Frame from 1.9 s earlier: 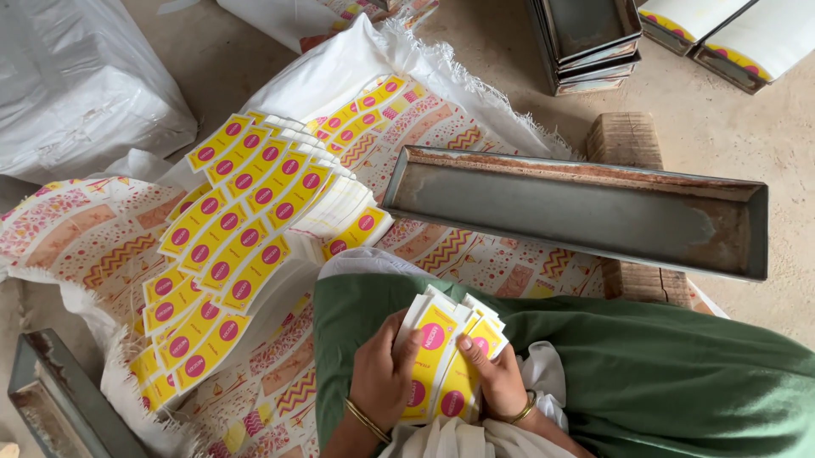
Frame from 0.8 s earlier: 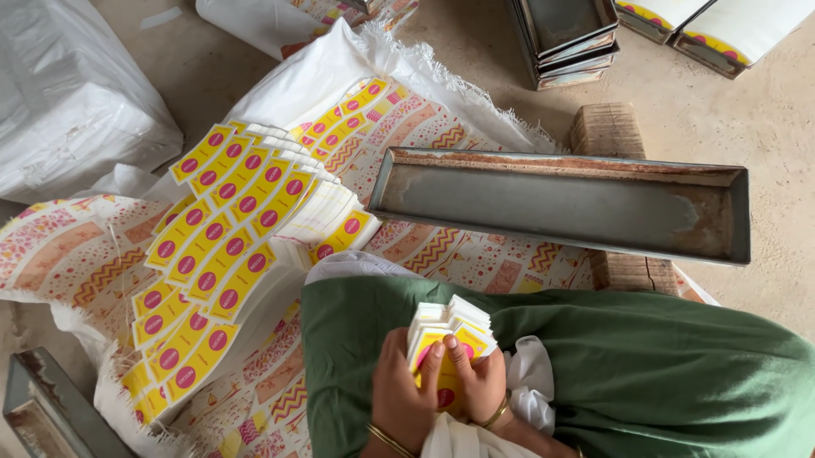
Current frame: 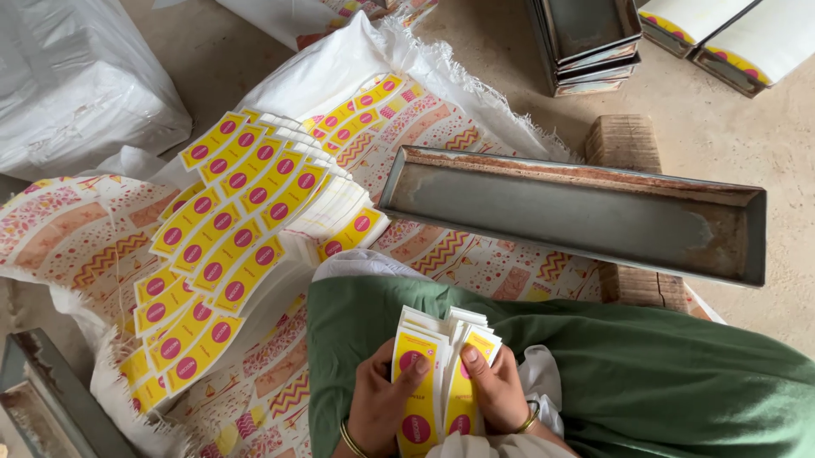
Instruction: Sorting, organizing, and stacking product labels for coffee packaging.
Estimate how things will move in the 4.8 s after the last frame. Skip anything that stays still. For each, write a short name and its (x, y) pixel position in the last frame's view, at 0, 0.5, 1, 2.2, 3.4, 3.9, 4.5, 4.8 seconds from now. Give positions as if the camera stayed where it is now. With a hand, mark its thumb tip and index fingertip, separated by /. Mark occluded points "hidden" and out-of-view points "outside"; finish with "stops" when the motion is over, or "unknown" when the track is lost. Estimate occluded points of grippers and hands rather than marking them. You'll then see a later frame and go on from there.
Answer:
stack of yellow and pink labels: (441, 375) (470, 339) (470, 318) (381, 319) (422, 281) (408, 301) (389, 297) (390, 299)
left hand: (425, 360)/(429, 352) (323, 321)/(335, 316) (474, 328)/(434, 278) (315, 355)/(332, 311) (395, 263)/(389, 238) (380, 316)/(388, 267) (331, 313)/(330, 277) (326, 319)/(332, 280)
right hand: (468, 351)/(450, 347) (491, 305)/(475, 307) (506, 300)/(452, 296) (420, 331)/(386, 280) (461, 265)/(429, 222) (427, 324)/(419, 270) (406, 320)/(399, 265) (407, 318)/(397, 268)

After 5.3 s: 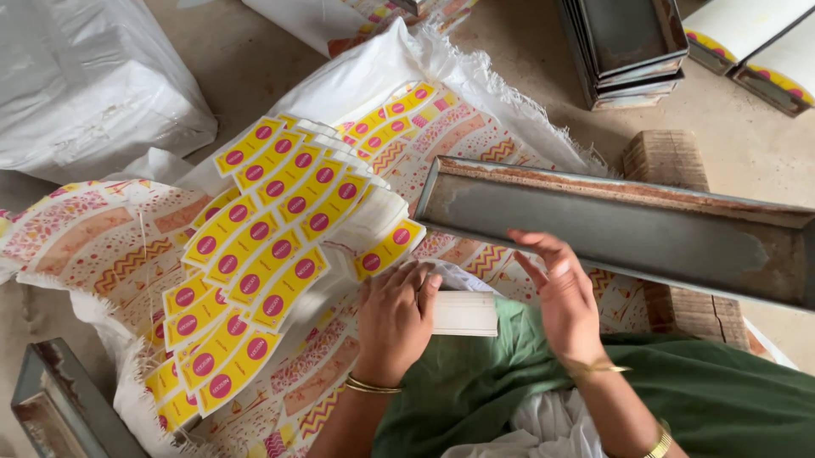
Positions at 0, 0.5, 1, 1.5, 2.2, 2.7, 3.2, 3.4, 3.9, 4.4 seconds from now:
stack of yellow and pink labels: (452, 313) (454, 313) (438, 316) (414, 315) (571, 225) (609, 277) (690, 334) (691, 328) (515, 332) (419, 343)
long rusty metal tray: (621, 232) (621, 232) (621, 232) (621, 232) (621, 232) (621, 232) (697, 264) (704, 260) (693, 266) (693, 266)
wooden block: (680, 235) (680, 235) (680, 235) (680, 235) (680, 235) (699, 222) (761, 259) (752, 264) (768, 270) (768, 270)
left hand: (437, 279)/(427, 263) (432, 271)/(425, 248) (420, 280)/(416, 258) (345, 297)/(360, 265) (558, 255)/(550, 210) (584, 284)/(597, 259) (667, 344)/(666, 310) (676, 337)/(670, 308) (499, 334)/(524, 305) (356, 357)/(362, 302)
right hand: (512, 293)/(500, 251) (479, 293)/(465, 243) (426, 334)/(441, 287) (420, 336)/(441, 287) (693, 286)/(757, 272) (686, 301)/(770, 301) (741, 325)/outside (771, 339)/outside (491, 370)/(537, 280) (435, 377)/(442, 314)

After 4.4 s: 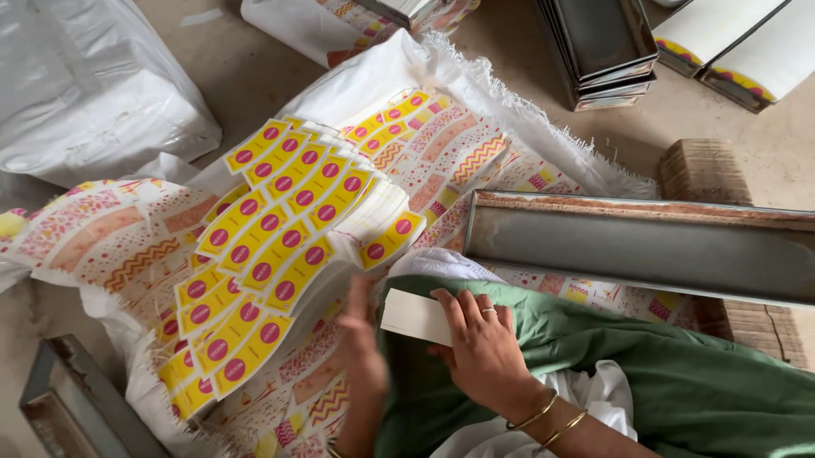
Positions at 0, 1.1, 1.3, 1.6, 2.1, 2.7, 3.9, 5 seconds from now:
stack of yellow and pink labels: (420, 318) (424, 327) (428, 325) (426, 326) (438, 329) (542, 240) (510, 226) (506, 229)
left hand: (363, 327)/(366, 282) (347, 302)/(389, 250) (313, 304)/(354, 239) (352, 303)/(401, 247) (436, 351)/(440, 284) (500, 197)/(497, 172) (483, 235)/(492, 220) (497, 259)/(515, 219)
right hand: (436, 350)/(441, 289) (427, 352)/(439, 299) (434, 352)/(440, 292) (435, 353)/(441, 290) (429, 351)/(447, 300) (549, 261)/(569, 237) (494, 233)/(526, 220) (519, 250)/(515, 219)

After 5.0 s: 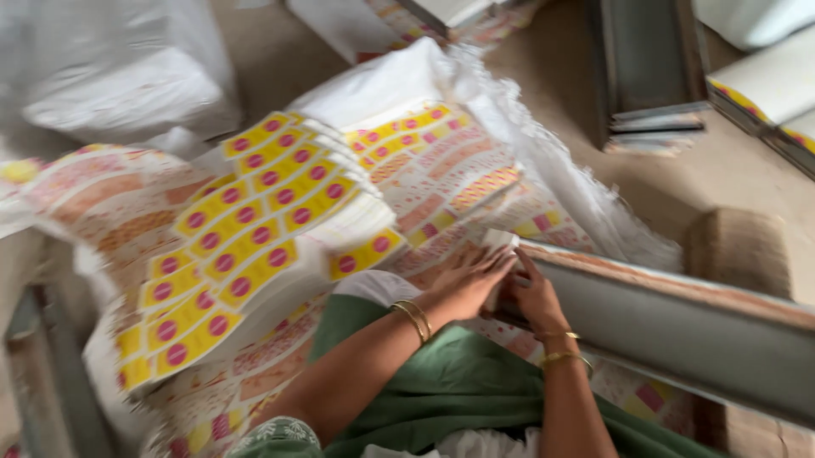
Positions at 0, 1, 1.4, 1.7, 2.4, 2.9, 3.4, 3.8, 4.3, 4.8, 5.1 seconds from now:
bunch of yellow and pink label sheets: hidden (303, 173) (303, 173) (303, 173) (303, 173) (303, 173) (324, 184) (290, 171) (284, 164) (274, 164) (287, 166)
left hand: (480, 292)/(505, 254) (182, 331)/(170, 346) (165, 332)/(168, 346) (174, 317)/(146, 308) (291, 223)/(251, 194) (316, 201)/(310, 186) (277, 212)/(266, 194) (263, 213)/(245, 189) stops
right hand: (512, 285)/(514, 250) (327, 271)/(319, 252) (228, 286)/(209, 259) (230, 280)/(214, 252) (373, 220)/(392, 198) (368, 186)/(359, 185) (333, 138)/(356, 154) (299, 144)/(319, 153) (293, 134)/(308, 134) (286, 128)/(303, 136) (297, 131)/(308, 135)

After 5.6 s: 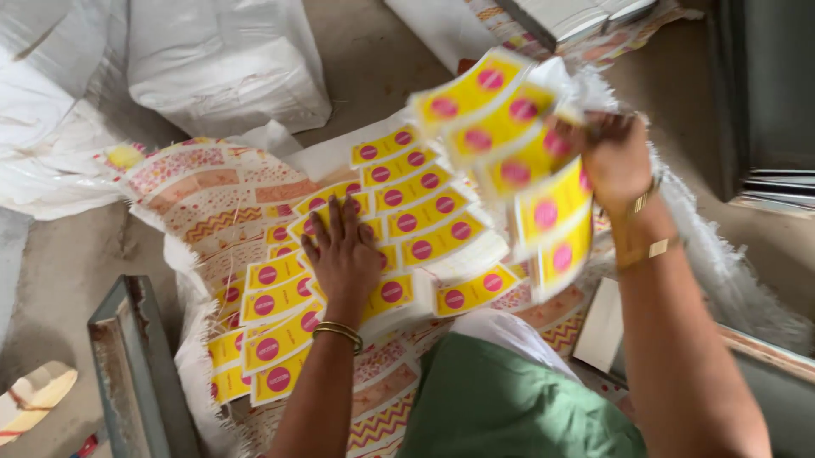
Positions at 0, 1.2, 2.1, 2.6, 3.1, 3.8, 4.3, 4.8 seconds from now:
bunch of yellow and pink label sheets: (522, 159) outside outside outside outside (519, 427) outside outside
left hand: (364, 227)/(347, 199) outside/(420, 431) outside/(473, 440) outside outside/(565, 453) (535, 431)/(533, 408) (614, 441)/(595, 412) (612, 433)/(582, 431)
right hand: (553, 132)/(555, 134) (506, 398)/(503, 393) outside (620, 456)/(590, 453) (642, 457)/outside (705, 439)/(660, 452) (620, 444)/(603, 437) (613, 441)/(601, 437)

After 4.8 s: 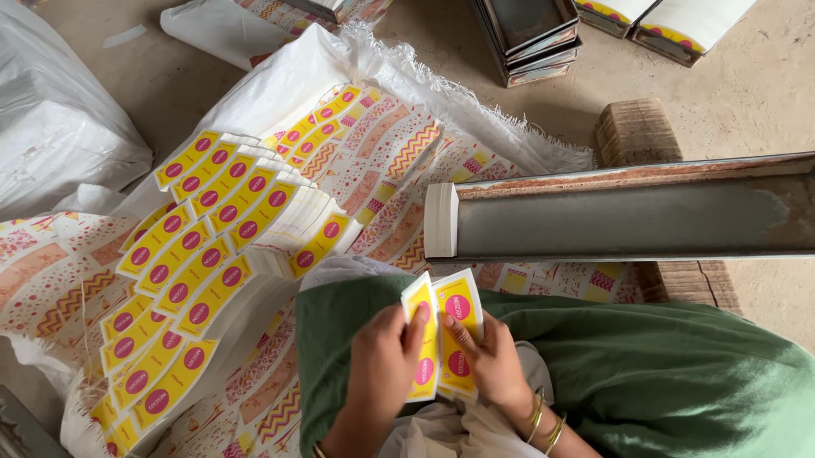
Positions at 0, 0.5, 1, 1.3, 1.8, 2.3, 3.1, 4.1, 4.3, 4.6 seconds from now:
bunch of yellow and pink label sheets: (441, 336) (425, 362) (424, 356) (418, 364) (339, 360) (340, 364) (369, 356) (300, 328) (344, 333) (321, 333)
left hand: (425, 313)/(411, 324) (396, 329)/(390, 340) (401, 329)/(394, 327) (377, 331)/(357, 294) (261, 403)/(264, 357) (274, 415)/(294, 358) (335, 338)/(327, 315) (292, 341)/(277, 333) (338, 336)/(332, 323) (276, 358)/(285, 342)
right hand: (447, 323)/(447, 326) (436, 334)/(424, 346) (458, 325)/(433, 337) (417, 368)/(415, 329) (376, 366)/(369, 344) (376, 358)/(361, 337) (440, 291)/(395, 283) (337, 235)/(335, 234) (349, 293)/(340, 259) (367, 336)/(336, 306)

